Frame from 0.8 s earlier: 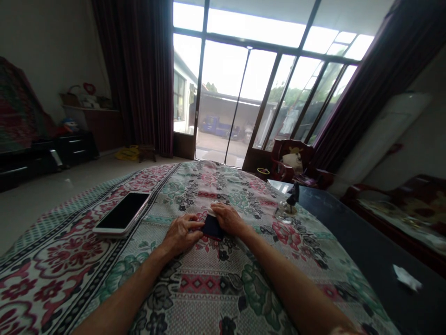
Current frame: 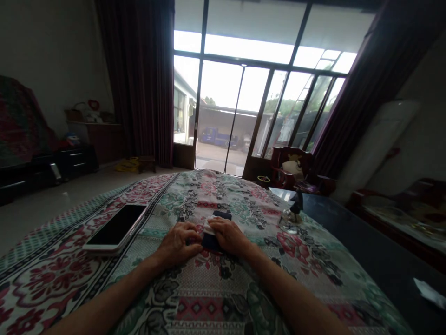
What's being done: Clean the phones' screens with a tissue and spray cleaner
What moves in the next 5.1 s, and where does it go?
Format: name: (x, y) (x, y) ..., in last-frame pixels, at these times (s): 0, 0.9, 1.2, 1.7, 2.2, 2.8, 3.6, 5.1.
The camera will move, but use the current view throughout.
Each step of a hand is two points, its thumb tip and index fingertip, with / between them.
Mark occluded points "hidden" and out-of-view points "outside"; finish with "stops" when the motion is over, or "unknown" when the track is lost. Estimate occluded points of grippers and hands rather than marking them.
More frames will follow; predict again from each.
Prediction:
white tissue: (210, 226) (205, 240) (213, 241) (213, 241) (222, 228) (218, 224) (213, 226) (217, 236)
right hand: (215, 230)/(206, 234) (214, 249)/(199, 252) (225, 249)/(210, 255) (218, 251)/(211, 251) (224, 232)/(219, 234) (220, 229)/(214, 232) (214, 232)/(210, 239) (220, 241)/(214, 244)

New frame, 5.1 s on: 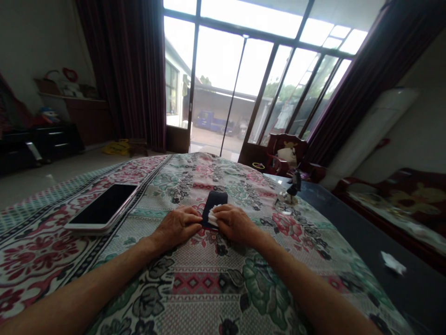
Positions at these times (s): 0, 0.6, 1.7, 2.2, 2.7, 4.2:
white tissue: (214, 216) (209, 206) (208, 217) (208, 219) (211, 218) (216, 194)
right hand: (217, 220)/(211, 224) (212, 210)/(206, 215) (212, 228)/(200, 230) (210, 229)/(199, 232) (215, 223)/(206, 229) (219, 196)/(213, 197)

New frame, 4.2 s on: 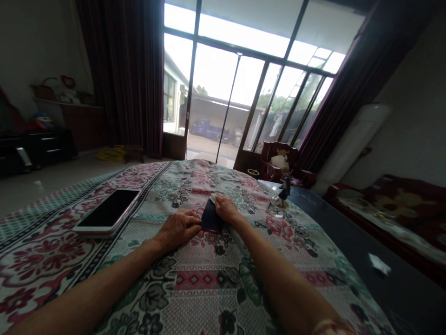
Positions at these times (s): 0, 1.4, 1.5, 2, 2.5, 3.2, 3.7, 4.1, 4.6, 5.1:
white tissue: (214, 198) (210, 199) (210, 199) (208, 213) (207, 222) (211, 220) (216, 202) (210, 199) (207, 209) (204, 217)
right hand: (216, 200)/(211, 202) (213, 201)/(206, 200) (213, 201)/(205, 199) (211, 218)/(202, 217) (211, 227)/(201, 232) (214, 226)/(207, 229) (218, 204)/(214, 208) (213, 202)/(206, 202) (211, 216)/(202, 214) (210, 224)/(204, 231)

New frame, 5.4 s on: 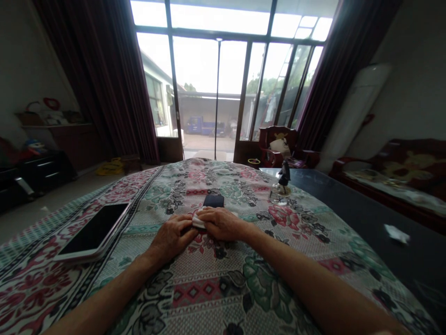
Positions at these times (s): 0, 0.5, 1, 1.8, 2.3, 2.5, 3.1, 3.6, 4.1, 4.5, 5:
white tissue: (199, 219) (201, 212) (204, 204) (213, 209) (203, 224) (209, 209) (208, 205) (199, 219) (200, 218) (206, 208) (215, 202)
right hand: (206, 224)/(197, 230) (206, 217)/(195, 215) (208, 207)/(200, 208) (219, 217)/(208, 214) (208, 229)/(200, 235) (214, 214)/(206, 215) (213, 209)/(206, 210) (205, 226)/(199, 232) (205, 223)/(197, 227) (211, 211)/(204, 214) (218, 205)/(213, 209)

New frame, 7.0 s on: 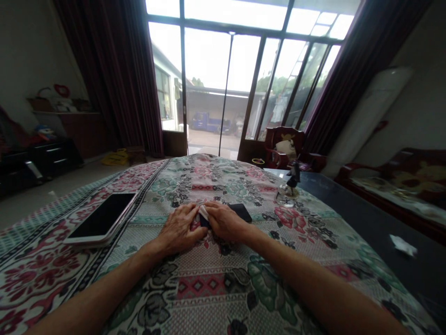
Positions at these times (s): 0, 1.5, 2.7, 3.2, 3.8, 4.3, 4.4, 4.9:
white tissue: (204, 212) (234, 207) (215, 211) (230, 205) (207, 218) (206, 220) (213, 219) (211, 219)
right hand: (209, 216)/(200, 219) (238, 211)/(232, 209) (218, 222)/(211, 214) (233, 213)/(225, 206) (215, 225)/(202, 223) (213, 226)/(199, 229) (220, 224)/(206, 226) (217, 228)/(206, 228)

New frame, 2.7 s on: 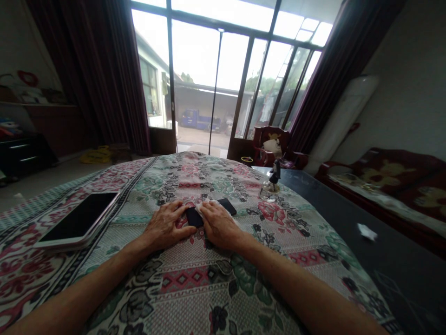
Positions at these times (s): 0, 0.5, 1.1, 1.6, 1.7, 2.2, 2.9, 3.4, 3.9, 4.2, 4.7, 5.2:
dark blue smartphone: (211, 212) (209, 213) (211, 211) (211, 210) (210, 210) (210, 209) (207, 210) (205, 212) (208, 209) (208, 209) (202, 212) (200, 211)
white tissue: (201, 207) (216, 201) (193, 215) (191, 217) (199, 215) (196, 215) (201, 208) (206, 201) (190, 210) (191, 211) (211, 200) (212, 200)
right hand: (204, 219)/(197, 211) (219, 209)/(211, 203) (201, 221)/(188, 220) (199, 223)/(184, 226) (205, 220)/(192, 223) (203, 224)/(191, 224) (204, 223)/(195, 213) (210, 207)/(202, 204) (193, 222)/(186, 215) (196, 219)/(186, 215) (216, 207)/(210, 199) (215, 208)/(209, 199)

